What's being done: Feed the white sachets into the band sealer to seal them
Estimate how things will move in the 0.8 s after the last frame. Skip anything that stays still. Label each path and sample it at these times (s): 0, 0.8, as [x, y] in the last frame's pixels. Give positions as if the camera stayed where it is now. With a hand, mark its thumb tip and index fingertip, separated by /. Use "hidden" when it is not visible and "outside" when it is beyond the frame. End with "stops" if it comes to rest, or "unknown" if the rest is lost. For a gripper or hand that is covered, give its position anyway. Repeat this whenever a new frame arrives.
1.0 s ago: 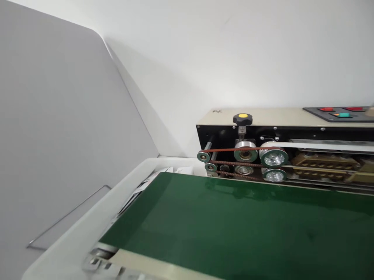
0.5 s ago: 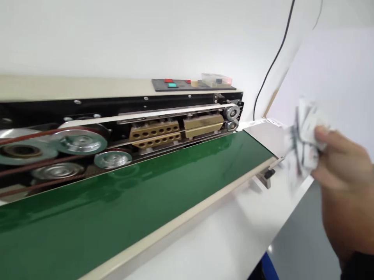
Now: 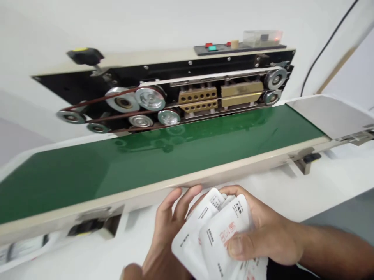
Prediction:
stack of white sachets: [216, 237] [196, 243]
left hand: [167, 229]/[178, 193] [170, 233]/[187, 230]
right hand: [231, 258]/[216, 200] [198, 251]/[207, 197]

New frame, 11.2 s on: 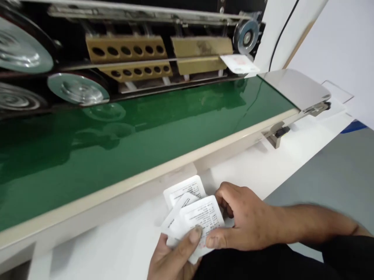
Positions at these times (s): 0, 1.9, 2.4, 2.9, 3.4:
stack of white sachets: [187, 214] hidden hidden [194, 216] [194, 222]
white sachet with red print: [202, 222] [295, 57] [263, 61] [253, 54] [253, 54]
white sachet with red print: hidden hidden hidden [199, 219] [205, 195]
right hand: [205, 241]/[223, 210] [293, 67]/[303, 49] [265, 64]/[263, 56] [221, 222]/[223, 176] [211, 207]/[206, 178]

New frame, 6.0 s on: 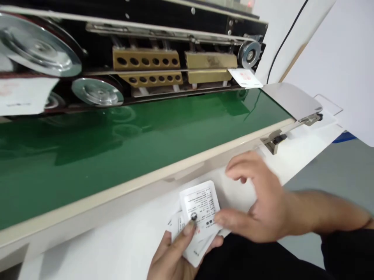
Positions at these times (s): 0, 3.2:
right hand: [219, 206]/[228, 176] [196, 250]/[202, 192]

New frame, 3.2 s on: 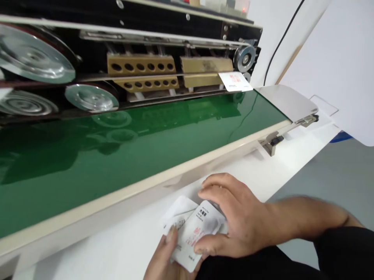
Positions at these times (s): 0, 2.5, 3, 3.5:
white sachet with red print: [198, 235] [276, 77] [256, 80] [242, 86]
right hand: [193, 257]/[199, 198] [276, 77]/[282, 69] [254, 78]/[260, 72] [207, 221]/[208, 191]

